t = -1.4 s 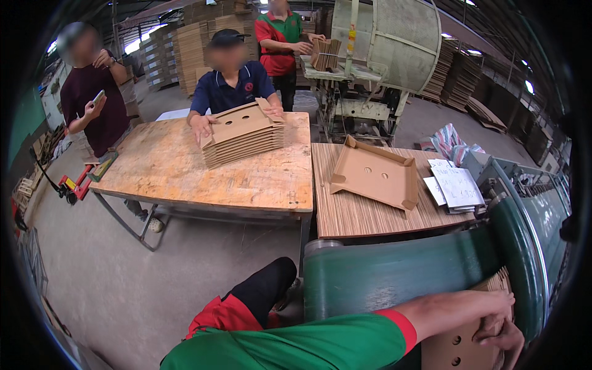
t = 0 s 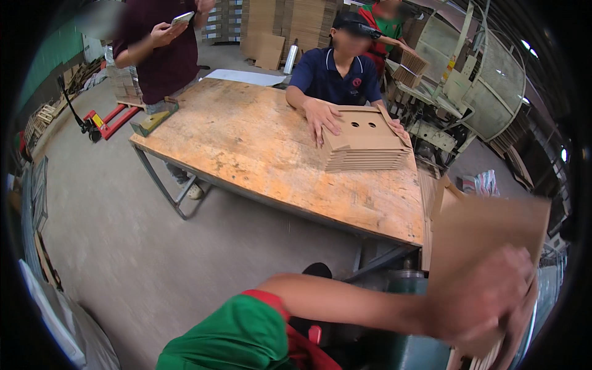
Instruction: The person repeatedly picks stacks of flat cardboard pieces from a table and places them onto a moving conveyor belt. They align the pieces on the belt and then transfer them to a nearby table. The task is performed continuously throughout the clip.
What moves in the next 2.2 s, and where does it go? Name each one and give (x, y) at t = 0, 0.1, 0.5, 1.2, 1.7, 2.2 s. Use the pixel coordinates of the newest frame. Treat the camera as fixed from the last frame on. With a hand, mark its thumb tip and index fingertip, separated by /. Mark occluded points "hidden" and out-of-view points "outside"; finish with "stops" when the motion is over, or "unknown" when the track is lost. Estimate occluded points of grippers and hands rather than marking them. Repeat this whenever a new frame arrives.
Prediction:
stack of flat brown cardboard pieces: (483, 264) (480, 204) (393, 106) (377, 107) (376, 118) (372, 121)
left hand: (486, 318)/(507, 288) (428, 257)/(433, 224) (289, 178)/(279, 163) (294, 181)/(286, 176) stops
right hand: (507, 294)/(519, 266) (508, 223)/(507, 207) (415, 113)/(414, 117) (398, 115)/(396, 118) (393, 120)/(390, 123) (393, 128)/(393, 141)

